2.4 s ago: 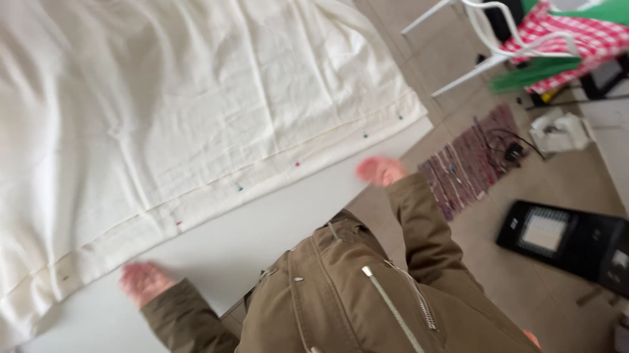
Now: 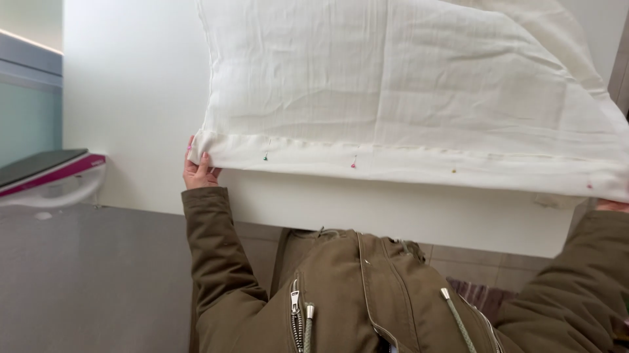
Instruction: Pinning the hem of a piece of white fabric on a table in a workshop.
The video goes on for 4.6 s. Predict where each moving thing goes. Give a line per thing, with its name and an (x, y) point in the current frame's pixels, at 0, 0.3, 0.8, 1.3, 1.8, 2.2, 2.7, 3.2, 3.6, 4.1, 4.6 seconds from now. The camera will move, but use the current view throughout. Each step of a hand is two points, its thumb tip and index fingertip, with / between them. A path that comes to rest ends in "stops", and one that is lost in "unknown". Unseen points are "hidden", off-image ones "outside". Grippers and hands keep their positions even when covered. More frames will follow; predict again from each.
white fabric with pinned hem: (398, 93) (415, 74) (424, 82) (425, 77) (422, 76) (424, 77) (428, 78) (433, 73) (437, 61) (453, 12) (440, 13)
left hand: (204, 153)/(190, 137) (211, 159)/(192, 142) (260, 140)/(229, 125) (283, 144)/(271, 125) (312, 148)/(295, 120) (294, 145)/(271, 122) (257, 143)/(230, 125) (234, 162)/(235, 152) (226, 115)/(222, 106) (231, 41)/(225, 34) (205, 30)/(228, 34)
right hand: outside/(615, 170) outside (481, 161)/(503, 135) (437, 168)/(460, 135) (382, 176)/(387, 142) (388, 174)/(402, 139) (412, 169)/(432, 137) (476, 170)/(467, 158) (484, 149)/(482, 139) (492, 79)/(505, 64) (494, 82)/(499, 73)

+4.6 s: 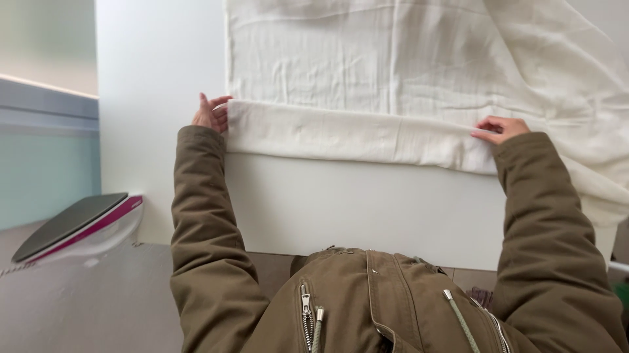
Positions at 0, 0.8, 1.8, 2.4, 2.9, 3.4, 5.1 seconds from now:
white fabric with pinned hem: (418, 78) (407, 131) (500, 154) (582, 171) outside outside (581, 175)
left hand: (210, 94)/(230, 96) (205, 215)/(214, 213) (346, 217)/(348, 197) (614, 270)/(605, 256) outside outside unknown
right hand: (470, 135)/(474, 127) (488, 237)/(487, 226) (591, 295)/(608, 290) (622, 309)/(592, 290) outside outside outside

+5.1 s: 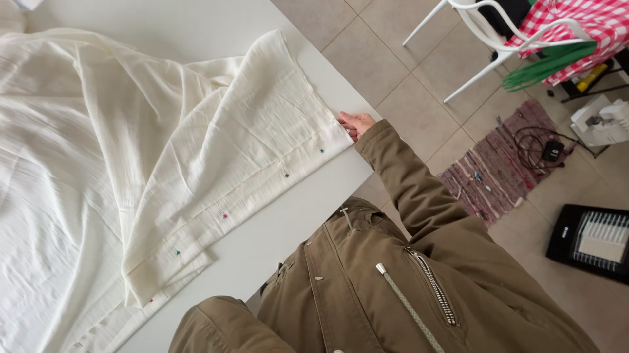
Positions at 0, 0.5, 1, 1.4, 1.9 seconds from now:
right hand: (344, 112)/(336, 121) (342, 114)/(335, 123) (332, 129)/(331, 128) (439, 65)/(438, 63) (433, 77)/(429, 86)

